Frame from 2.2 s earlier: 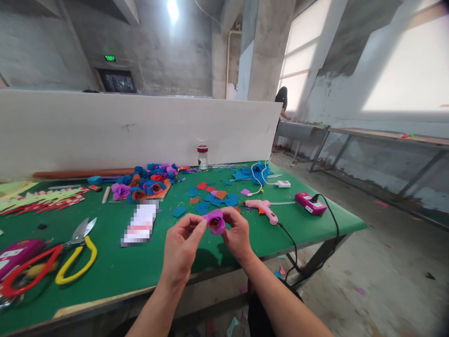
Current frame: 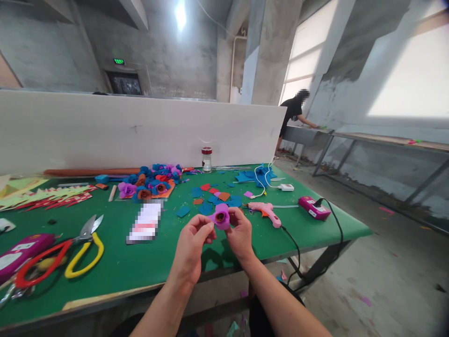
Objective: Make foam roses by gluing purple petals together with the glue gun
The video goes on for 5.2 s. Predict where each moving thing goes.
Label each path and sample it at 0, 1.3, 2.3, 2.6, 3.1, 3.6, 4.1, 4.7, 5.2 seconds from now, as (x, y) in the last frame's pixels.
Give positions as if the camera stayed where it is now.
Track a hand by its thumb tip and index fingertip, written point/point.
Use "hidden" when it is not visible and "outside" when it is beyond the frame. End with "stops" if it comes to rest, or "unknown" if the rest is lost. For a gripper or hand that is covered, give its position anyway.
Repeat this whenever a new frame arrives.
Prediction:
purple foam rose with brown center: (220, 218) (220, 218) (218, 219) (220, 217) (220, 217) (220, 217) (220, 219) (212, 227) (210, 228)
left hand: (216, 222)/(213, 227) (218, 226)/(216, 225) (214, 222)/(211, 223) (215, 223)/(212, 223) (219, 226)/(216, 226) (218, 224)/(215, 225) (211, 220)/(212, 225) (188, 212)/(185, 209) (204, 224)/(204, 223)
right hand: (220, 220)/(221, 216) (219, 221)/(220, 217) (218, 223)/(217, 218) (219, 221)/(220, 217) (220, 222)/(220, 217) (220, 222)/(219, 217) (220, 222)/(219, 217) (215, 228)/(212, 225) (216, 232)/(207, 229)

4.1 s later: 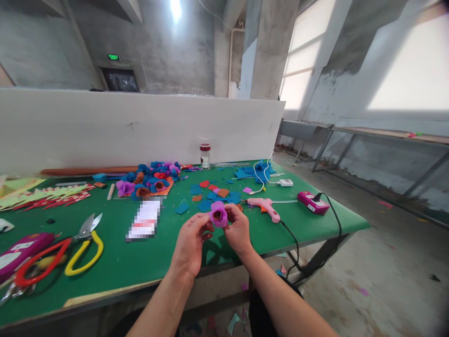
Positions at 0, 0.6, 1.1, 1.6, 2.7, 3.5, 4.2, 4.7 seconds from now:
purple foam rose with brown center: (218, 215) (211, 223) (208, 225) (208, 226) (208, 226) (214, 211) (214, 208) (206, 215)
left hand: (209, 216)/(210, 222) (185, 209)/(182, 206) (202, 220)/(202, 219) (203, 218)/(205, 223) (206, 223)/(206, 228) (191, 207)/(191, 212) (219, 222)/(220, 221) (205, 217)/(205, 214)
right hand: (218, 218)/(218, 213) (213, 224)/(210, 221) (215, 228)/(205, 225) (211, 228)/(205, 226) (211, 229)/(204, 231) (214, 219)/(215, 215) (215, 218)/(208, 215) (222, 210)/(213, 210)

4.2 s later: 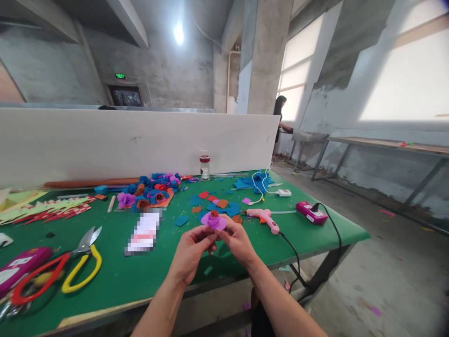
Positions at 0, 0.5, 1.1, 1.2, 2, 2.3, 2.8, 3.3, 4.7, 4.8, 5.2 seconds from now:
purple foam rose with brown center: (214, 220) (206, 227) (204, 226) (202, 225) (188, 217) (179, 211) (178, 214) (177, 210) (172, 219) (175, 215) (197, 197)
purple foam petal: (247, 201) (247, 201) (247, 201) (247, 201) (247, 201) (247, 201) (247, 201) (244, 200) (207, 230) (208, 225) (214, 229)
left hand: (219, 235)/(220, 233) (205, 230)/(206, 226) (202, 228)/(202, 225) (202, 227)/(202, 224) (200, 222)/(198, 220) (192, 219)/(188, 217) (189, 223)/(186, 220) (185, 219)/(184, 218) (195, 232)/(191, 231) (198, 228)/(193, 225) unknown
right hand: (214, 230)/(208, 227) (221, 222)/(213, 222) (225, 218)/(215, 222) (222, 219)/(214, 221) (244, 206)/(235, 201) (223, 217)/(219, 218) (224, 208)/(223, 210) (237, 188)/(238, 185) (208, 224)/(208, 227) (210, 223)/(209, 225) (218, 226)/(211, 226)

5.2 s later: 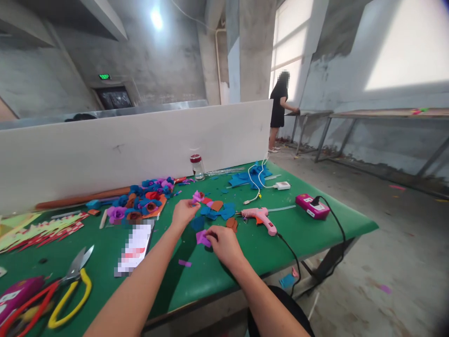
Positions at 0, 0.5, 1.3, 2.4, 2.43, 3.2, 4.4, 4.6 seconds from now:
purple foam rose with brown center: (183, 210) (202, 190) (199, 203) (201, 222) (201, 222) (207, 225) (204, 217) (203, 218)
purple foam petal: (206, 200) (206, 200) (218, 213) (211, 209) (212, 210) (217, 211) (212, 212) (210, 212)
right hand: (209, 237)/(202, 238) (216, 224)/(212, 225) (216, 215)/(217, 215) (213, 214)/(213, 213) (213, 214)/(213, 214) (216, 216)/(217, 213) (213, 217)/(209, 217) (211, 219)/(207, 216)

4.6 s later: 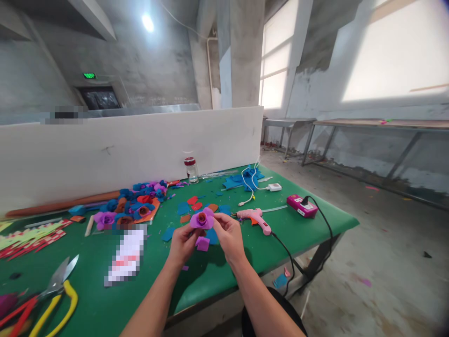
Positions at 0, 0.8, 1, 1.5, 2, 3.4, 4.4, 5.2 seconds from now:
purple foam rose with brown center: (201, 220) (205, 228) (204, 229) (201, 225) (207, 230) (154, 239) (178, 249) (187, 238)
purple foam petal: (203, 244) (203, 244) (203, 244) (203, 244) (203, 244) (203, 244) (203, 244) (204, 263)
purple foam petal: (208, 213) (209, 219) (207, 218) (203, 215) (209, 218) (195, 228) (197, 224) (197, 224)
left hand: (203, 228)/(206, 233) (203, 232)/(208, 233) (202, 232)/(207, 234) (199, 230)/(204, 232) (204, 232)/(208, 236) (177, 252)/(174, 254) (195, 270)/(191, 272) (204, 258)/(197, 262)
right hand: (210, 219)/(206, 217) (215, 220)/(207, 221) (211, 223)/(205, 221) (201, 238)/(201, 216) (214, 218)/(211, 225) (197, 238)/(197, 240) (268, 213)/(270, 215) (257, 238)/(258, 236)

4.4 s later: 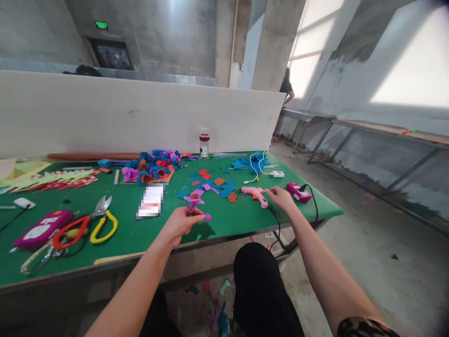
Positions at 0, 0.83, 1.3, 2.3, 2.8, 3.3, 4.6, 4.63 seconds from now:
pink hot glue gun: (256, 194) (255, 193) (238, 207) (228, 206) (226, 208) stops
right hand: (266, 190)/(268, 193) (255, 202)/(256, 202) (239, 210)/(238, 215) (229, 214)/(230, 217) stops

